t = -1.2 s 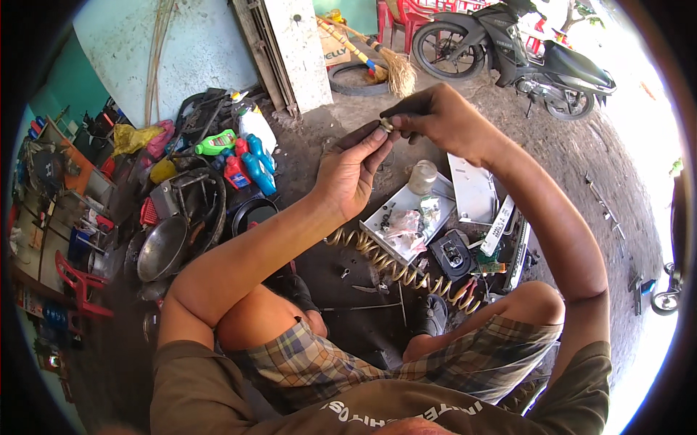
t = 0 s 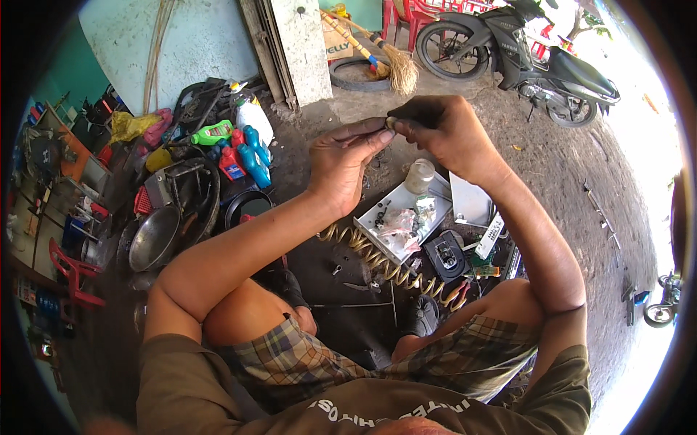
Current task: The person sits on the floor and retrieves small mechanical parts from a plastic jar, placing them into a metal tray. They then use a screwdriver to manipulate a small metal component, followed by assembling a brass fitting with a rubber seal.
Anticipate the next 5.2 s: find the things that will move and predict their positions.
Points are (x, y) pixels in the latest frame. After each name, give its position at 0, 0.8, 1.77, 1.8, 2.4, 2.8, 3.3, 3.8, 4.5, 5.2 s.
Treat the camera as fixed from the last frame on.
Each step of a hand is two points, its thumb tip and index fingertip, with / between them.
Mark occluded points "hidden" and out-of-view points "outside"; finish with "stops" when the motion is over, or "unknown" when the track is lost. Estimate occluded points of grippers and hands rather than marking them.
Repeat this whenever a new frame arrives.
small brass fitting: (391, 123) (403, 128) (403, 112) (404, 111) (396, 114) (394, 118) (401, 138) (401, 142) (396, 146) (391, 145)
left hand: (383, 136)/(384, 122) (389, 133)/(384, 90) (386, 121)/(385, 102) (386, 121)/(384, 101) (384, 127)/(385, 107) (385, 131)/(385, 109) (393, 153)/(401, 126) (392, 153)/(406, 124) (389, 157)/(401, 133) (396, 155)/(404, 128)
right hand: (400, 126)/(400, 121) (411, 119)/(393, 124) (419, 110)/(396, 104) (418, 110)/(396, 102) (405, 123)/(399, 114) (404, 124)/(399, 124) (409, 128)/(398, 143) (410, 129)/(395, 142) (407, 133)/(394, 147) (402, 130)/(388, 144)

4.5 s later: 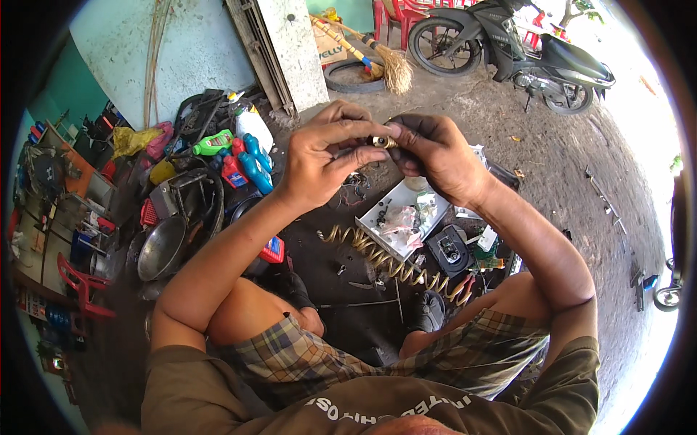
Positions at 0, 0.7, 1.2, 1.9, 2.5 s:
small brass fitting: (381, 141) (377, 141) (379, 144) (376, 143) (376, 155)
left hand: (375, 153)/(385, 129) (382, 150)/(387, 123) (381, 157)/(385, 131) (380, 154)/(378, 128) (380, 166)/(385, 144)
right hand: (390, 128)/(380, 143) (386, 126)/(375, 141) (387, 132)/(378, 147) (385, 127)/(374, 141) (381, 140)/(369, 152)

